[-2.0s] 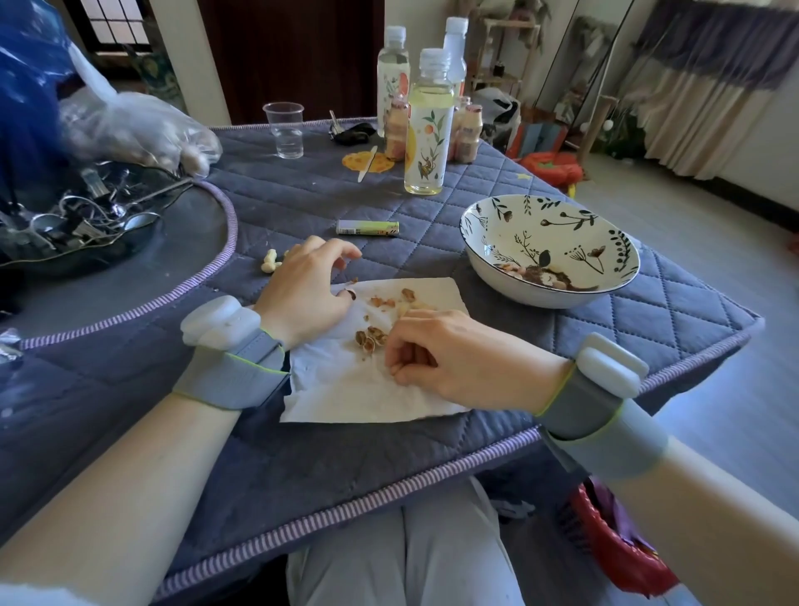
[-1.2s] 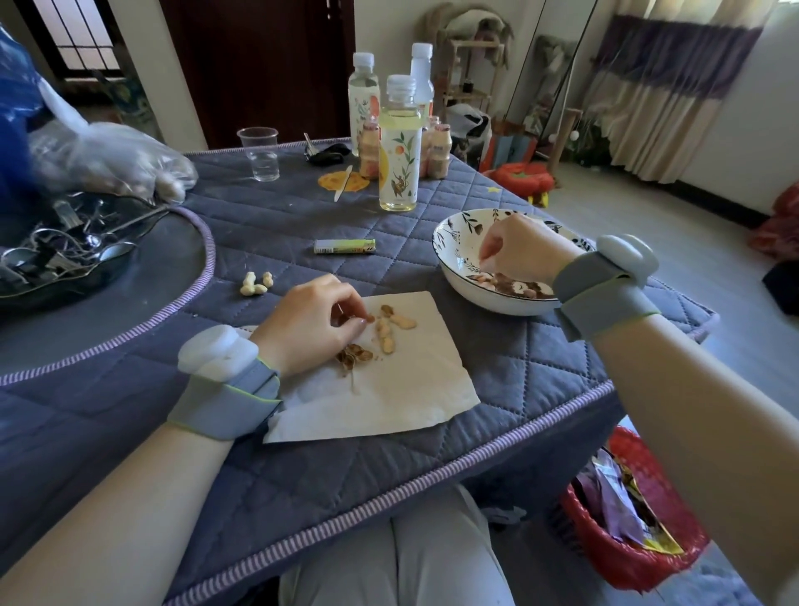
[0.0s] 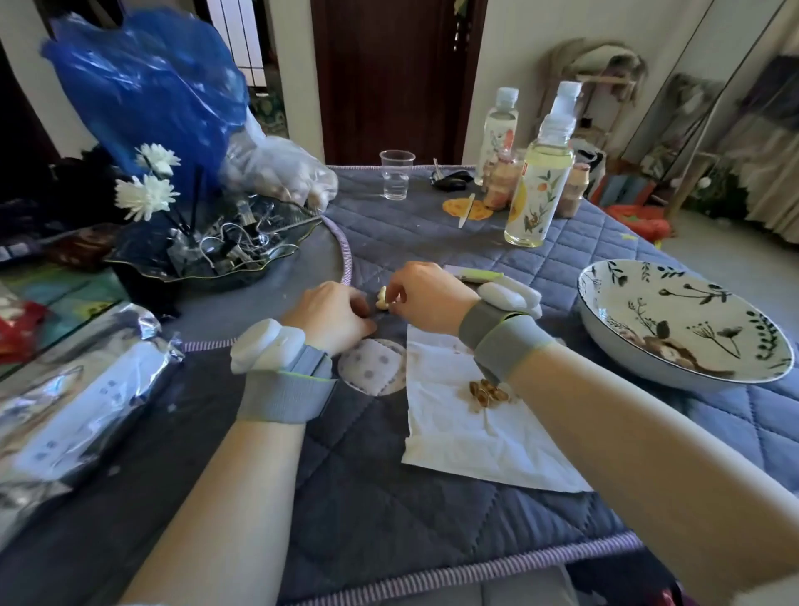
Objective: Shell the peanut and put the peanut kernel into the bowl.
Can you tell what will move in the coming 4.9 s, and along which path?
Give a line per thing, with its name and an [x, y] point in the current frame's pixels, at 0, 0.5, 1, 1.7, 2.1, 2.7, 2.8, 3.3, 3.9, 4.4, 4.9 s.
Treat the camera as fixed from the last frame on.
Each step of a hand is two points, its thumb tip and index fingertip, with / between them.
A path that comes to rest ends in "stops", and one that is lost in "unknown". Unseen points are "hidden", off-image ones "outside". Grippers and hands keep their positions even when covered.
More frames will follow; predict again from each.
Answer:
peanut in shell: [382, 304] [398, 298] [449, 296] [459, 296] [463, 291] [462, 300] [470, 293] [467, 290] [459, 286] [467, 289] [467, 286]
left hand: [376, 324]/[377, 321] [366, 293]/[373, 295] [440, 276]/[435, 312] [456, 278]/[456, 314] [460, 276]/[472, 315] [454, 282]/[469, 322] [464, 289]/[463, 326] [450, 273]/[455, 313] [457, 265]/[468, 286] [467, 272]/[472, 289] [462, 267]/[469, 292]
right hand: [395, 296]/[389, 293] [399, 280]/[403, 282] [456, 287]/[458, 279] [462, 287]/[466, 323] [466, 285]/[472, 321] [471, 285]/[467, 314] [476, 283]/[469, 308] [472, 288]/[473, 300] [468, 290]/[459, 313] [469, 291]/[464, 314] [468, 286]/[472, 321]

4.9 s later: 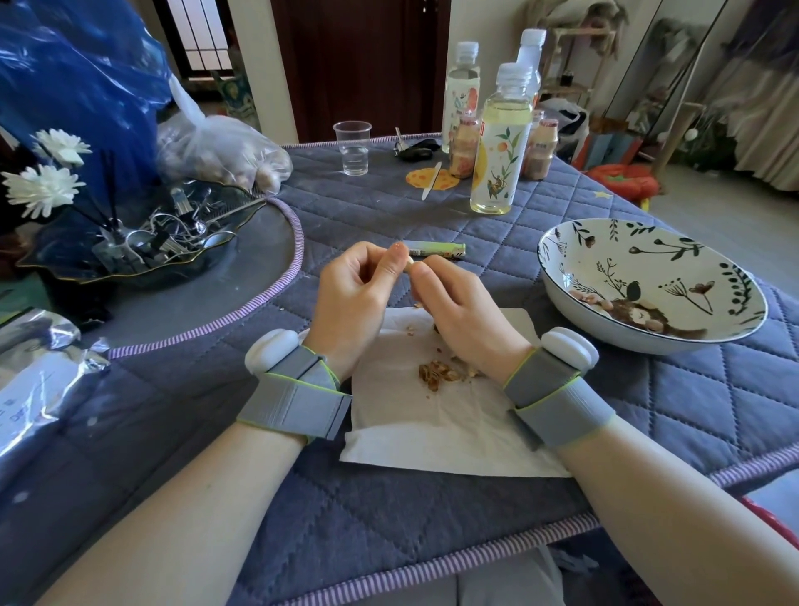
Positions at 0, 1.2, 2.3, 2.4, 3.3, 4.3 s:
peanut in shell: [409, 261] [413, 252] [407, 251] [410, 250] [412, 336] [435, 325]
left hand: [400, 240]/[408, 268] [397, 236]/[418, 247] [395, 236]/[422, 243] [398, 234]/[424, 242] [402, 340]/[413, 342] [406, 339]/[425, 339]
right hand: [410, 261]/[419, 299] [410, 256]/[411, 286] [414, 251]/[420, 287] [417, 249]/[421, 287] [420, 320]/[434, 353] [441, 315]/[448, 346]

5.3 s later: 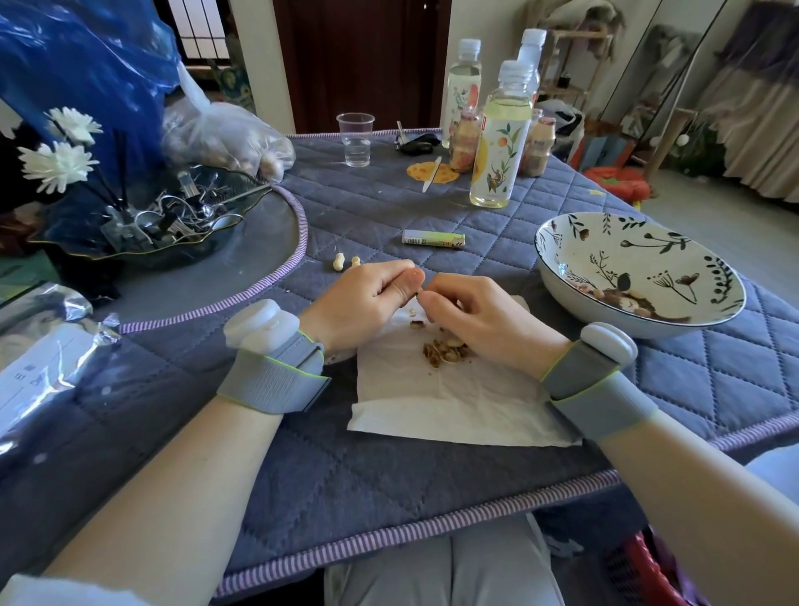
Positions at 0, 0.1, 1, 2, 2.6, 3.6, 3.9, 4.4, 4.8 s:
peanut in shell: [419, 290] [420, 290] [445, 323] [463, 315] [468, 280] [443, 278] [450, 268] [450, 274] [444, 280]
left hand: [420, 265]/[403, 301] [420, 267]/[403, 303] [451, 299]/[445, 312] [440, 296]/[408, 328] [438, 279]/[424, 306] [437, 264]/[435, 292] [442, 266]/[450, 276] [447, 274]/[456, 272] [438, 283]/[445, 281]
right hand: [417, 291]/[431, 320] [415, 293]/[435, 321] [446, 328]/[455, 340] [464, 313]/[485, 328] [466, 275]/[468, 306] [449, 279]/[448, 302] [457, 270]/[452, 294] [453, 274]/[446, 290] [449, 273]/[451, 290]

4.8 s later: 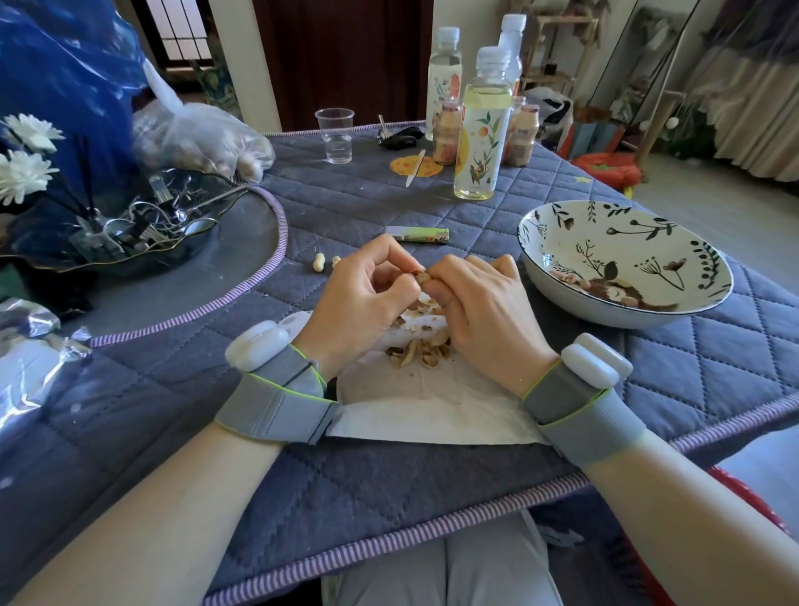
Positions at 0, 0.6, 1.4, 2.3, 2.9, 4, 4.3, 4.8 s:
peanut in shell: [422, 277] [420, 276] [435, 275] [438, 277] [451, 301] hidden hidden hidden
peanut kernel: hidden hidden hidden hidden [417, 298] [365, 315] [368, 319] [376, 306]
left hand: [415, 281]/[422, 279] [402, 279]/[419, 282] [429, 270]/[430, 279] [432, 262]/[441, 264] [419, 288]/[421, 296] [369, 315]/[371, 312] [370, 315]/[373, 313] [377, 306]/[380, 302]
right hand: [427, 270]/[431, 288] [428, 271]/[436, 296] [442, 265]/[444, 306] [442, 269]/[444, 304] [451, 288]/[457, 308] [449, 305]/[447, 299] [443, 307]/[430, 302] [418, 325]/[424, 325]

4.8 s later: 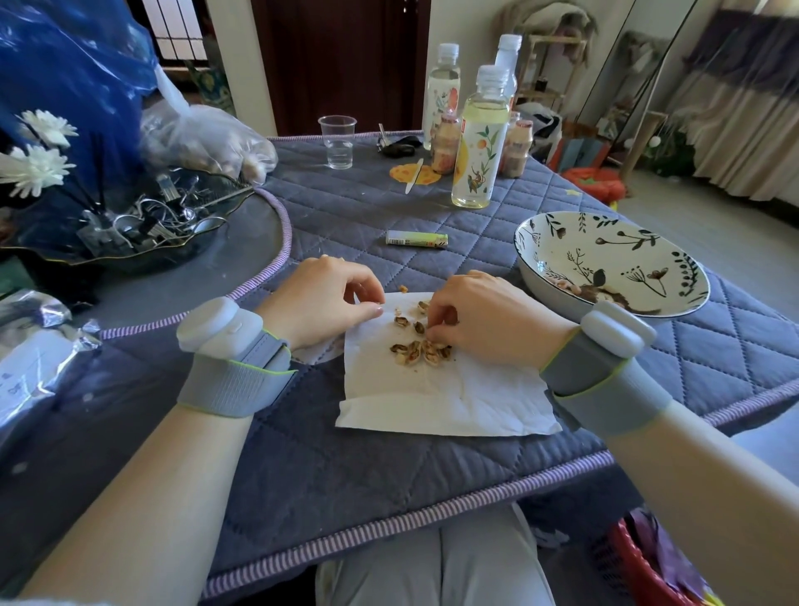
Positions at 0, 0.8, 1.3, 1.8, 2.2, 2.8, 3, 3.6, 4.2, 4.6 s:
peanut in shell: [323, 262] [323, 262] [323, 262] [323, 262] [323, 262] [323, 262] [323, 262] [331, 253] [390, 230] [423, 245]
peanut kernel: [428, 332] [459, 278] [626, 265] [624, 293] hidden hidden hidden hidden hidden hidden
peanut kernel: [381, 305] [433, 290] [601, 257] [602, 287] hidden hidden hidden hidden hidden hidden
left hand: [382, 305]/[385, 301] [436, 294]/[440, 289] [607, 259]/[604, 249] [600, 289]/[594, 290] [552, 232]/[549, 235] [310, 294]/[311, 281] [315, 292]/[310, 292] [305, 282]/[312, 268] [362, 213]/[370, 257] [420, 241]/[410, 279]
right hand: [421, 324]/[426, 325] [463, 270]/[455, 278] [629, 257]/[626, 267] [619, 283]/[620, 296] [581, 243]/[566, 247] [383, 259]/[377, 265] [348, 259]/[353, 256] [321, 254]/[323, 256] [400, 217]/[398, 221] [428, 239]/[429, 250]

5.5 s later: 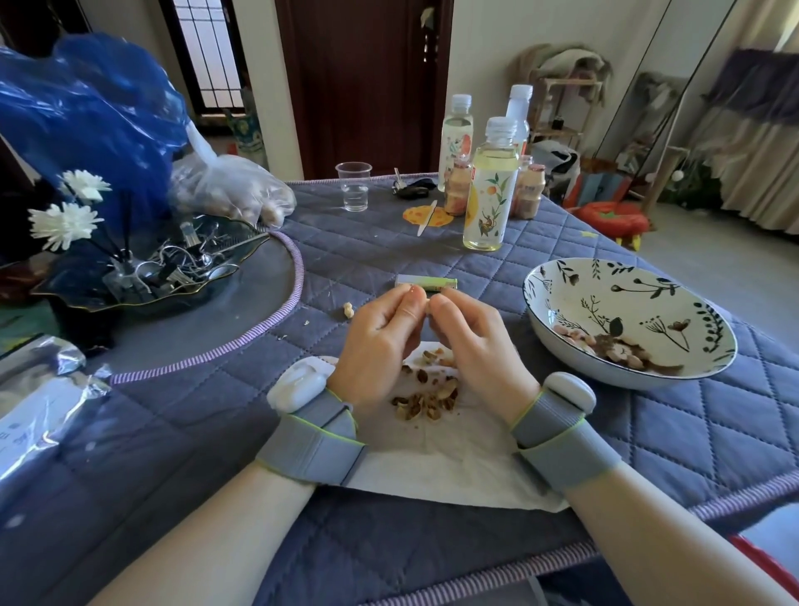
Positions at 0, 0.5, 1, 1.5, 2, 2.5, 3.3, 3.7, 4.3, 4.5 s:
peanut in shell: [427, 297] [426, 306] [424, 299] [420, 296] [422, 297] [423, 300] [430, 301] [439, 304] [485, 369] [485, 376]
left hand: [418, 284]/[430, 331] [420, 279]/[427, 327] [416, 281]/[437, 327] [405, 266]/[409, 315] [415, 283]/[425, 306] [420, 279]/[423, 307] [420, 281]/[431, 295] [434, 289]/[440, 300] [483, 378]/[484, 371] [479, 378]/[484, 376]
right hand: [432, 295]/[439, 328] [431, 296]/[435, 332] [430, 296]/[431, 332] [425, 298]/[424, 318] [426, 303]/[422, 325] [419, 304]/[423, 335] [436, 289]/[420, 320] [445, 288]/[432, 320] [486, 373]/[483, 381] [483, 379]/[479, 381]

